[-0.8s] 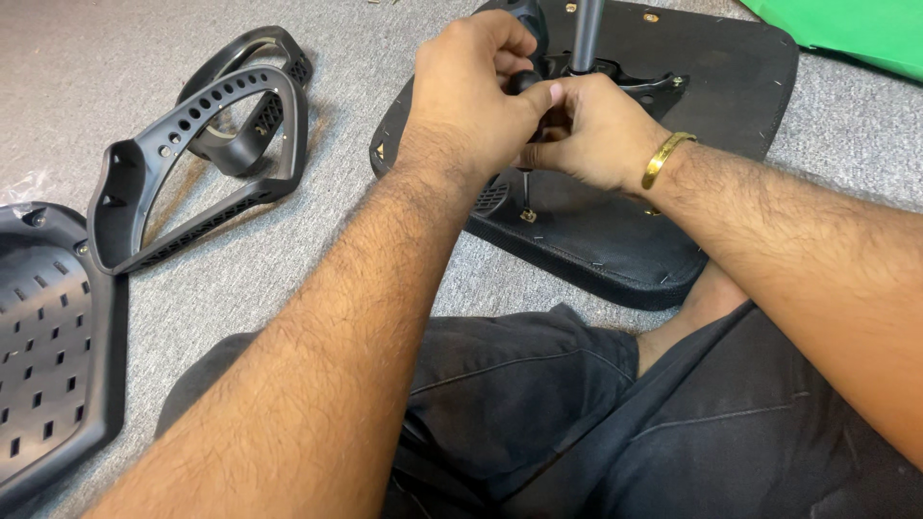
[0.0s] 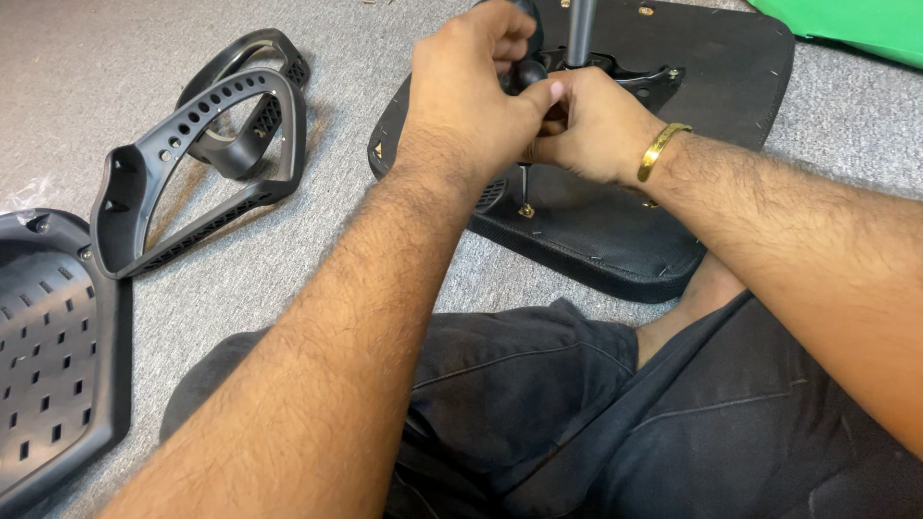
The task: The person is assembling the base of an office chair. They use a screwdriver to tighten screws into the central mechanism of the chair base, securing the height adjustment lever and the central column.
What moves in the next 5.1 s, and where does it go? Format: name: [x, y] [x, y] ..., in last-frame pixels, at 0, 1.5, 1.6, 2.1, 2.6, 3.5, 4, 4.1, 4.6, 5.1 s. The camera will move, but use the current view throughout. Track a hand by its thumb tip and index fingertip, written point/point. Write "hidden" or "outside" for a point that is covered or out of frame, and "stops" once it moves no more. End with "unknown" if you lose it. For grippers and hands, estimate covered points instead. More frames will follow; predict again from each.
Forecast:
left hand: [551, 80]/[529, 34] [559, 92]/[551, 37] [547, 99]/[530, 49] [559, 88]/[534, 38] [548, 86]/[538, 41] [546, 90]/[509, 46] [536, 79]/[524, 28] [536, 93]/[510, 55] [562, 74]/[528, 31] [542, 88]/[539, 40]
right hand: [519, 156]/[535, 138] [524, 161]/[529, 140] [524, 165]/[538, 145] [525, 160]/[548, 143] [519, 155]/[532, 136] [515, 156]/[516, 133] [510, 153]/[511, 127] [519, 157]/[537, 137] stops

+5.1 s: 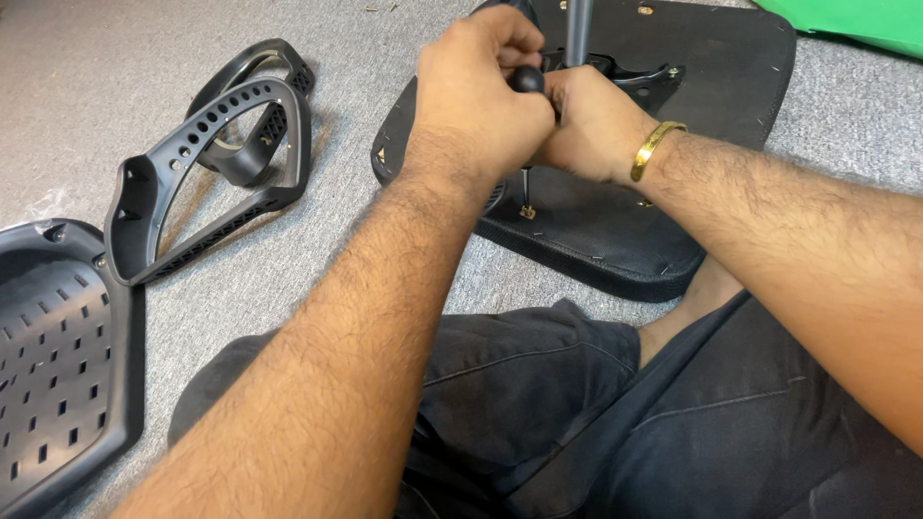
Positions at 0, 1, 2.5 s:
left hand: [534, 88]/[529, 40] [542, 83]/[522, 28] [550, 80]/[513, 25]

